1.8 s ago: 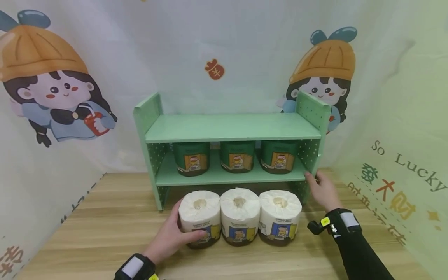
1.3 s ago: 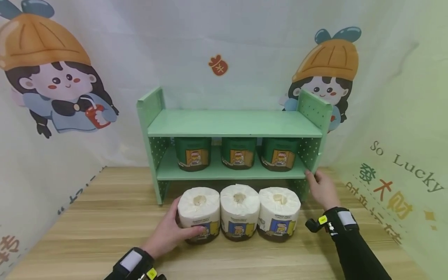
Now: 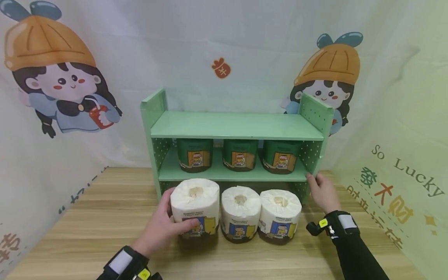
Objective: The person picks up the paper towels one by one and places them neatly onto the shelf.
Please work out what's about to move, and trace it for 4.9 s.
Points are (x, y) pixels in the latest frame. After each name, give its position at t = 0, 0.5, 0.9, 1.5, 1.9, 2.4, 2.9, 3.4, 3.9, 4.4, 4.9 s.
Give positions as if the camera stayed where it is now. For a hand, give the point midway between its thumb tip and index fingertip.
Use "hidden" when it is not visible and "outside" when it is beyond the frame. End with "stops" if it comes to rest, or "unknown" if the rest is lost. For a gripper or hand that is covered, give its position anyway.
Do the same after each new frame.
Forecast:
white wrapped toilet paper roll: (196, 208) (189, 175) (184, 141) (185, 121) (185, 117) (186, 112) (185, 108) stops
left hand: (188, 198) (180, 166) (178, 134) (180, 115) (177, 113) (177, 108) (177, 106) (177, 104) (177, 103) (175, 106) (197, 137)

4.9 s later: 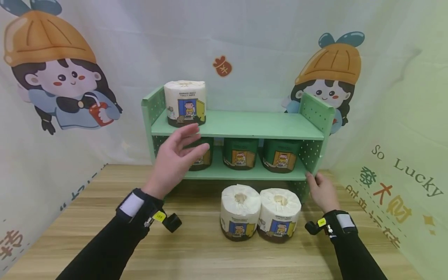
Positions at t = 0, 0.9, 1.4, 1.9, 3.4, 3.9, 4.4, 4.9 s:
left hand: (198, 136) (219, 183) (223, 195) (228, 201) (229, 205) (229, 204) (228, 202) (228, 199)

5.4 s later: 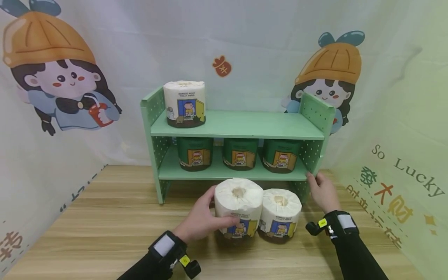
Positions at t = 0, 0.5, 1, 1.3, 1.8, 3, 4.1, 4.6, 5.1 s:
white wrapped toilet paper roll: (239, 208) (238, 202) (237, 183) (237, 169) (234, 139) (234, 115) (234, 106) stops
left hand: (228, 197) (228, 188) (226, 171) (223, 156) (221, 130) (223, 110) (224, 107) (224, 108) (219, 106)

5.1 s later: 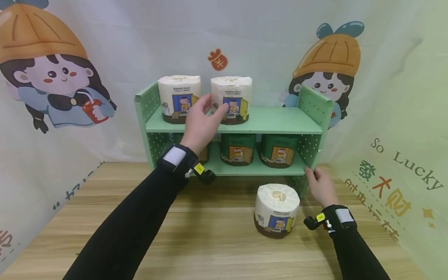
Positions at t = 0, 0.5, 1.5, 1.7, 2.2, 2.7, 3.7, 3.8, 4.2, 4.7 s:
left hand: (215, 102) (227, 127) (246, 171) (245, 173) (252, 186) (258, 196) (260, 199) stops

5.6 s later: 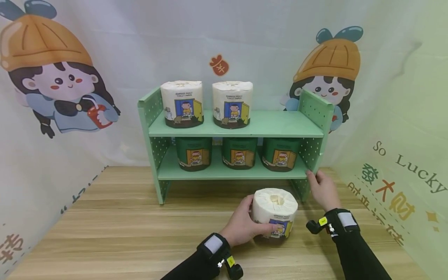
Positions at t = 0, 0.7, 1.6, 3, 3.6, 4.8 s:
white wrapped toilet paper roll: (274, 216) (276, 209) (282, 189) (279, 123) (281, 117) (281, 106)
left hand: (260, 203) (262, 199) (267, 178) (267, 118) (265, 114) (270, 117)

